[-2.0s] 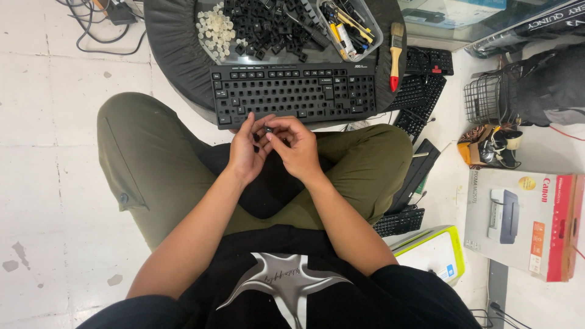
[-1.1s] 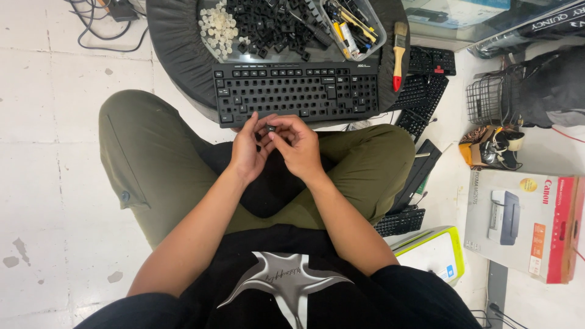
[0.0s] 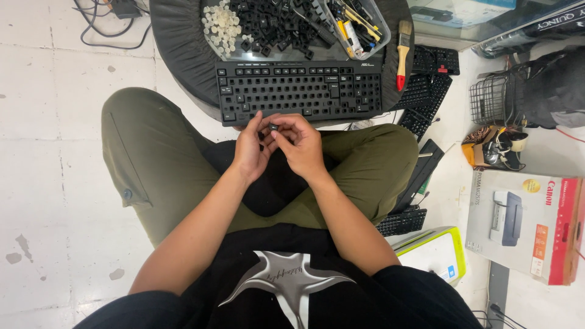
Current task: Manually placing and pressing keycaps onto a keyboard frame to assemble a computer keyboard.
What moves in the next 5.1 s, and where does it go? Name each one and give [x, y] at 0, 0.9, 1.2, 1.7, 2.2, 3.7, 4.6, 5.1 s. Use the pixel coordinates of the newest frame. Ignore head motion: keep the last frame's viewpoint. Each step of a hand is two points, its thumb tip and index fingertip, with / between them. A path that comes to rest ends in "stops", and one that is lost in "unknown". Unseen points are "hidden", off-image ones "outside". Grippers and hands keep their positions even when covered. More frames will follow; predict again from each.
small black keycap: [273, 128] [273, 128] [272, 127] [291, 117] [320, 111] [291, 123] [285, 127] [281, 125]
left hand: [257, 110]/[277, 112] [257, 111]/[277, 113] [257, 111]/[276, 113] [256, 113]/[278, 115] [258, 114]/[280, 116] [259, 114]/[281, 118] [267, 114]/[284, 119] [273, 118]/[277, 131]
right hand: [271, 133]/[273, 121] [271, 133]/[273, 121] [271, 134]/[274, 120] [289, 123]/[292, 112] [324, 118]/[324, 103] [288, 133]/[293, 116] [281, 133]/[287, 118] [279, 133]/[285, 117]

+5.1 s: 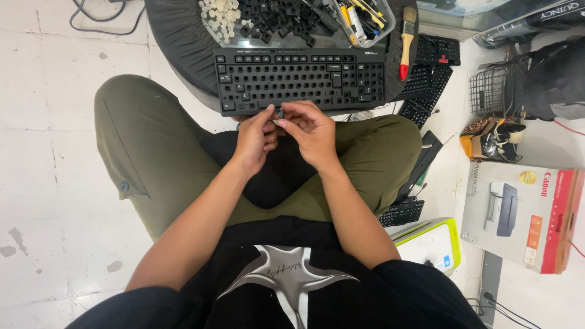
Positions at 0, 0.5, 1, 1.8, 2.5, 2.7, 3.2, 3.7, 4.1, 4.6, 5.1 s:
small black keycap: [279, 113] [283, 113] [282, 111] [349, 89] [346, 97] stops
small black keycap: hidden hidden hidden hidden hidden hidden hidden hidden [259, 116] [274, 119] [288, 121]
small black keycap: hidden hidden hidden hidden hidden hidden hidden hidden [256, 123] [269, 134] [267, 133]
small black keycap: hidden hidden hidden hidden hidden hidden hidden hidden [253, 134] [263, 143] [261, 142]
left hand: [271, 106]/[275, 119] [275, 107]/[281, 116] [274, 110]/[279, 116] [265, 97]/[277, 111] [259, 98]/[274, 109] [259, 98]/[274, 109] [260, 99]/[274, 110] [260, 99]/[274, 110] [227, 93]/[274, 95] [238, 102]/[283, 108] [239, 99]/[285, 104]
right hand: [277, 122]/[283, 105] [283, 117]/[283, 104] [286, 115]/[285, 101] [350, 93]/[350, 84] [348, 101]/[347, 97] [349, 101]/[346, 98] [348, 100]/[345, 98] [349, 99]/[346, 100] [329, 95]/[328, 91] [278, 129]/[271, 124] [295, 124]/[292, 112]

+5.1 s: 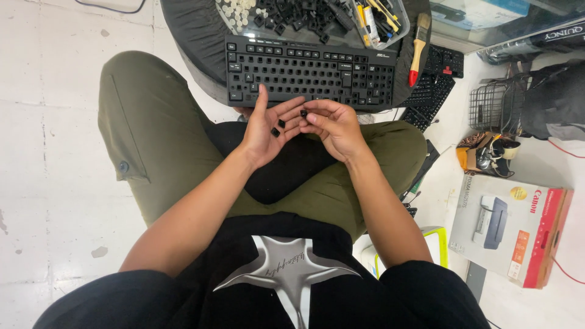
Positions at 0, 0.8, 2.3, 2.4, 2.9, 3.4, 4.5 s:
small black keycap: [303, 113] [303, 110] [310, 116] [311, 117] [306, 119] [306, 119] [320, 104]
left hand: [258, 85]/[302, 96] [298, 113]/[301, 115] [304, 120]/[306, 119] stops
right hand: [310, 117]/[308, 105] [305, 116]/[310, 102] [310, 122]/[311, 112] [309, 124]/[310, 113] [307, 125]/[308, 115] [310, 124]/[308, 115] [321, 110]/[324, 96]

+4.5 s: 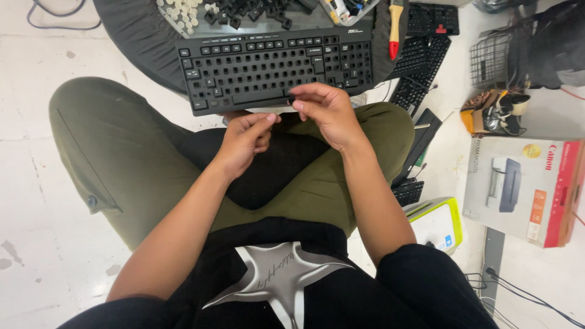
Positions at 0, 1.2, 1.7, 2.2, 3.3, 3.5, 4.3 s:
small black keycap: [292, 99] [331, 80] hidden hidden hidden hidden hidden
small black keycap: hidden hidden [243, 126] [252, 129] [265, 117] [274, 112] [276, 112]
left hand: [274, 117]/[280, 120] [259, 106]/[271, 113] [220, 90]/[262, 98] [214, 95]/[264, 95] [212, 89]/[258, 88] [239, 94]/[258, 94] [270, 115]/[277, 113]
right hand: [293, 105]/[295, 89] [335, 81]/[332, 78] [334, 81]/[328, 78] [253, 134]/[246, 127] [268, 124]/[267, 109] [279, 118]/[276, 104] [272, 121]/[275, 108]

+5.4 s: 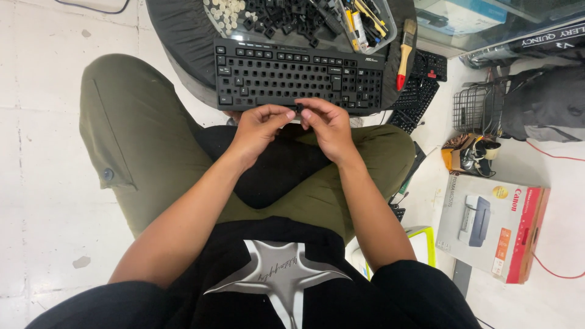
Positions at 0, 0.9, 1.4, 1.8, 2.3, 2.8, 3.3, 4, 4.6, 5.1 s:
small black keycap: [298, 108] [294, 113] [293, 113] [326, 97] [342, 104] [337, 101] [337, 102] hidden hidden hidden
small black keycap: hidden hidden hidden [268, 132] hidden hidden hidden [253, 131] [269, 124] [289, 106]
left hand: [295, 115]/[291, 114] [291, 120]/[288, 116] [284, 102]/[294, 113] [240, 83]/[292, 89] [266, 97]/[276, 102] [265, 96]/[276, 101] [266, 97]/[276, 101] [246, 86]/[270, 95] [241, 86]/[281, 93] [281, 104]/[286, 101]
right hand: [304, 110]/[298, 102] [299, 117]/[296, 112] [296, 120]/[297, 107] [321, 103]/[329, 92] [345, 111]/[342, 102] [341, 106]/[338, 99] [341, 106]/[338, 100] [339, 105]/[336, 103] [275, 127]/[271, 117] [295, 110]/[292, 97]

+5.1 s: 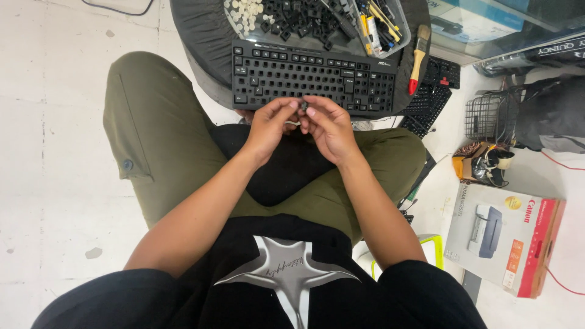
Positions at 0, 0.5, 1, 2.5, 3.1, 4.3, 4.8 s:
small black keycap: [303, 106] [307, 106] [299, 107] [339, 97] [357, 104] [354, 105] hidden
left hand: [296, 104]/[301, 101] [305, 108]/[303, 103] [298, 109]/[296, 109] [300, 111]/[300, 114] [294, 107]/[297, 109] stops
right hand: [309, 111]/[307, 98] [313, 109]/[306, 97] [302, 111]/[301, 98] [339, 101]/[338, 92] [360, 110]/[358, 103] [360, 107]/[356, 105] [356, 101]/[355, 98]

